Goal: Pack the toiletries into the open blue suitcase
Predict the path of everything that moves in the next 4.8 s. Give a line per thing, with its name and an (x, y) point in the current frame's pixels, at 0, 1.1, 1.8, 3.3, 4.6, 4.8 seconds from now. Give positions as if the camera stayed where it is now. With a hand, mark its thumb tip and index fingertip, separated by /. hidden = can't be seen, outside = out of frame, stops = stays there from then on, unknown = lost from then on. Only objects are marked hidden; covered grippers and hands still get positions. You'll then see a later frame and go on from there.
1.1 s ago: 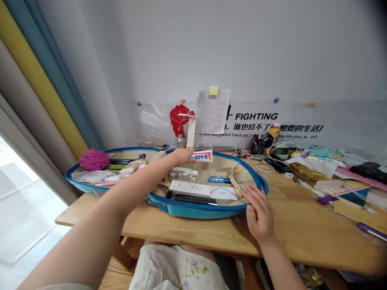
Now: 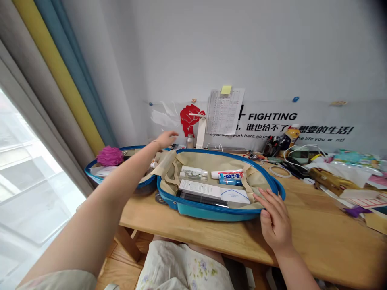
pack of cotton swabs: hidden (223, 177) (249, 196) (240, 196) stops
small white tube: hidden hidden hidden (151, 160) (196, 177) (192, 178)
left hand: (176, 138)/(178, 136) (220, 189)/(221, 167) (244, 207)/(243, 195) (156, 163)/(154, 159) (197, 183)/(197, 177) (195, 164)/(196, 162)

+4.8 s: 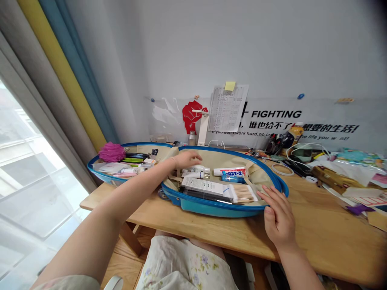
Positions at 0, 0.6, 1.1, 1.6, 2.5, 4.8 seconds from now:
small clear bottle: hidden (151, 162) (171, 143) (193, 167) stops
left hand: (197, 161)/(198, 159) (151, 169)/(149, 166) (171, 148)/(173, 141) (189, 172)/(193, 167) (142, 162)/(146, 159) (135, 169)/(137, 165)

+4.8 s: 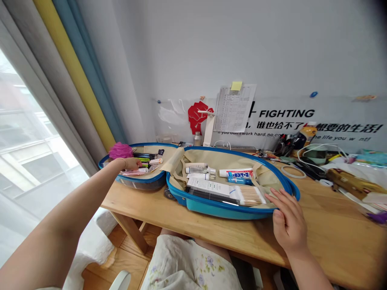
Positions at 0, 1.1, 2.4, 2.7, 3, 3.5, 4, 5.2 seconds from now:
beige cosmetic tube: (140, 164) (203, 154) (197, 166) stops
white tube with orange label: hidden hidden hidden (143, 166) (147, 158) (201, 158) (202, 162) (202, 162)
left hand: (142, 169)/(144, 164) (200, 157)/(201, 152) (140, 169)/(142, 168) (140, 174)/(142, 171) (145, 164)/(146, 159) (195, 160)/(199, 156) (187, 146)/(192, 145) (157, 167)/(152, 168)

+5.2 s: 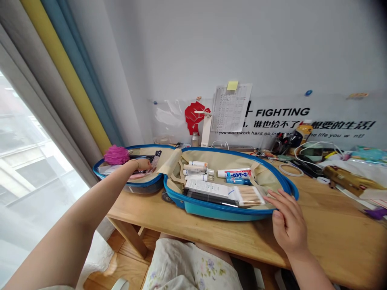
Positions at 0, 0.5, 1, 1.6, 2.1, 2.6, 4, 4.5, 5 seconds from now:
slim pink tube: (138, 175) (138, 175) (138, 175) (138, 175) (137, 177) (149, 162) (218, 173) hidden hidden
left hand: (154, 170)/(149, 170) (153, 170)/(153, 167) (145, 174)/(145, 170) (149, 174)/(145, 174) (144, 179)/(146, 177) (157, 162)/(154, 164) (222, 170)/(225, 168) (157, 170)/(156, 164) (144, 171)/(145, 170)

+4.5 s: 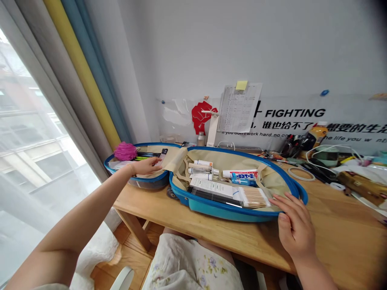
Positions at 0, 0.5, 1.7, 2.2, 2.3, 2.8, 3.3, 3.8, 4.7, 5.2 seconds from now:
round pink sponge in clear wrapper: hidden (146, 168) (210, 187) (203, 186) stops
slim green and black package: hidden (146, 158) (146, 158) (146, 158) (146, 158) (149, 157) (206, 171) (209, 175) stops
slim green and black package: hidden hidden (146, 162) (146, 162) (146, 162) (146, 162) (146, 162) (146, 162) (147, 162) (194, 151)
left hand: (163, 167)/(162, 162) (151, 168)/(152, 167) (210, 190)/(210, 188) (144, 153)/(147, 153) (144, 157)/(146, 156) (148, 153)/(147, 154) (202, 169)/(203, 170) (201, 162)/(205, 163) (150, 163)/(148, 160) (188, 151)/(189, 150)

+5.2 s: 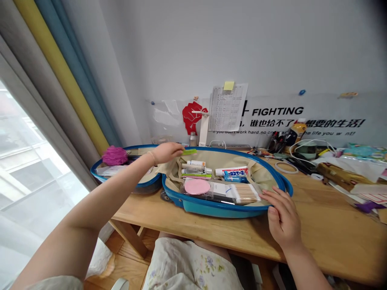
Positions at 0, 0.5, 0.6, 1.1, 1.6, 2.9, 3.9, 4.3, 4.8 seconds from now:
slim green and black package: (186, 152) (204, 175) (197, 175) (197, 175) (197, 175) (197, 175) (197, 175) (197, 175) hidden
slim green and black package: hidden (137, 168) (137, 168) (137, 168) (137, 168) (199, 172) (195, 172) (195, 172) hidden
magenta bath pouf: (115, 155) (115, 155) (115, 155) (115, 155) (115, 155) (115, 155) (140, 137) (152, 128) (241, 164)
left hand: (180, 152)/(181, 151) (198, 174)/(200, 174) (195, 166)/(196, 166) (139, 163)/(141, 161) (137, 169)/(135, 168) (197, 169)/(198, 169) unknown

